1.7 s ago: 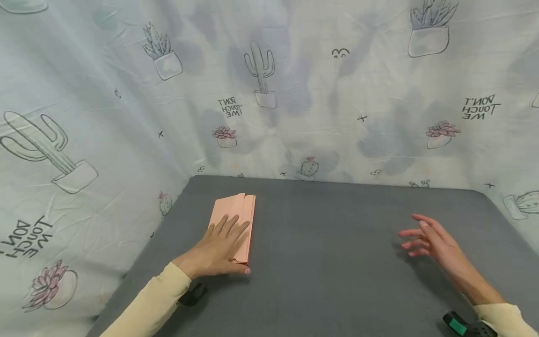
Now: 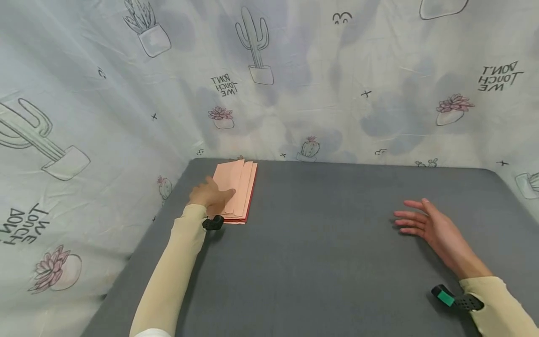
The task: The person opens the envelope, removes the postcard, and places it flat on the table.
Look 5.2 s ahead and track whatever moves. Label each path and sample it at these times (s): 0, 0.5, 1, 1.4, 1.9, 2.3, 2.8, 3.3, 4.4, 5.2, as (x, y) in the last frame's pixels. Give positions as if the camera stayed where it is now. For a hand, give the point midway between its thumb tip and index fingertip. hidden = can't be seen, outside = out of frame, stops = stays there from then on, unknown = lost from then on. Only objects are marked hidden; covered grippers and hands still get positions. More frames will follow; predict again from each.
pink envelope: (227, 188) (227, 187) (226, 185) (227, 187) (215, 186) (206, 186) (229, 172) (269, 193) (313, 243) (319, 254)
right hand: (411, 203) (398, 207) (395, 208) stops

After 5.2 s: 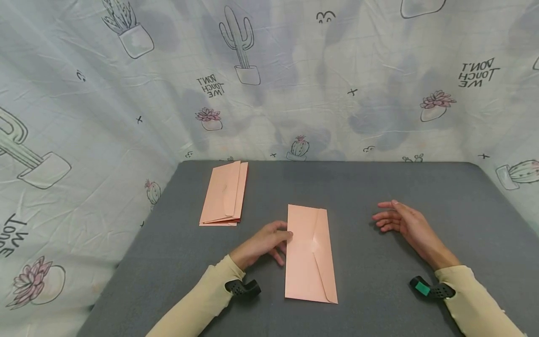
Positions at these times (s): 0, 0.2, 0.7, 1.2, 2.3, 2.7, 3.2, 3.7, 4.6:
left hand: (291, 235) (290, 236) (296, 257) (301, 269) (303, 267) unknown
right hand: (383, 206) (384, 206) (383, 206) (363, 207) (312, 252) (314, 250) (322, 242) (332, 237) (332, 247)

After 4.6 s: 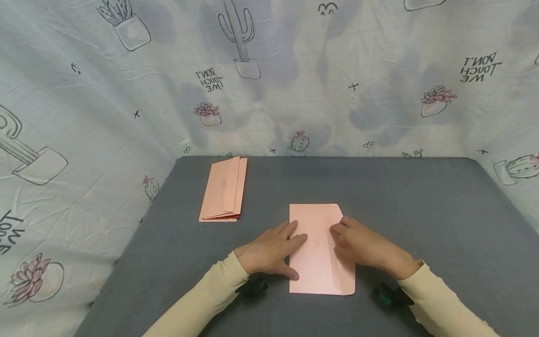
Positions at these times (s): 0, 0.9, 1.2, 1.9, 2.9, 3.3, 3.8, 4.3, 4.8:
right hand: (332, 243) (328, 250) (325, 247) (321, 237) (328, 233) (332, 226) (331, 223) (336, 217) (341, 212)

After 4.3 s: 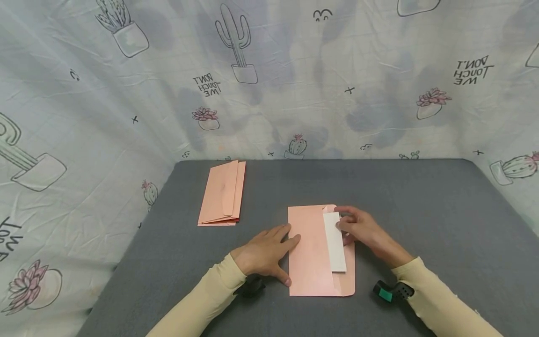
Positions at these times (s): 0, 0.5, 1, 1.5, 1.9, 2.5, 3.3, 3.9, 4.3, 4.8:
white postcard: (334, 242) (339, 239) (341, 235) (345, 228) (348, 222) (354, 217) (375, 204) (394, 198) (406, 198) (411, 204)
right hand: (334, 218) (339, 214) (344, 211) (352, 201) (356, 197) (365, 191) (390, 181) (408, 176) (419, 178) (429, 186)

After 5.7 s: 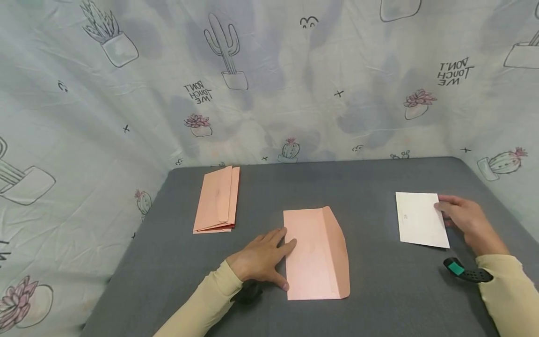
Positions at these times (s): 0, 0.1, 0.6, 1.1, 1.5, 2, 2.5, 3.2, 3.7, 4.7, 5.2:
right hand: (440, 201) (441, 203) (439, 206) (438, 208) (442, 204) (423, 191) (399, 182) (353, 190) (336, 205) (327, 225) (324, 228)

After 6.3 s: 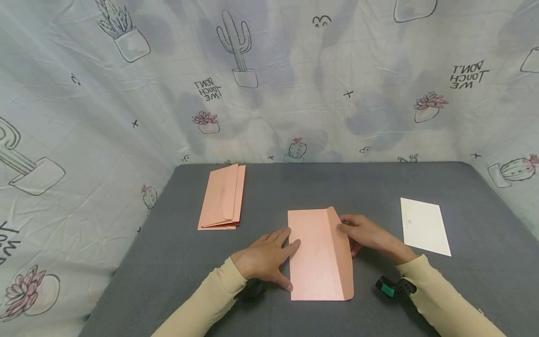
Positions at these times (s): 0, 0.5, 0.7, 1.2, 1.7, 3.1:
pink envelope: (319, 254) (320, 254) (323, 250) (328, 237) (327, 224) (327, 198)
right hand: (333, 228) (334, 227) (337, 224) (345, 211) (349, 200) (360, 190)

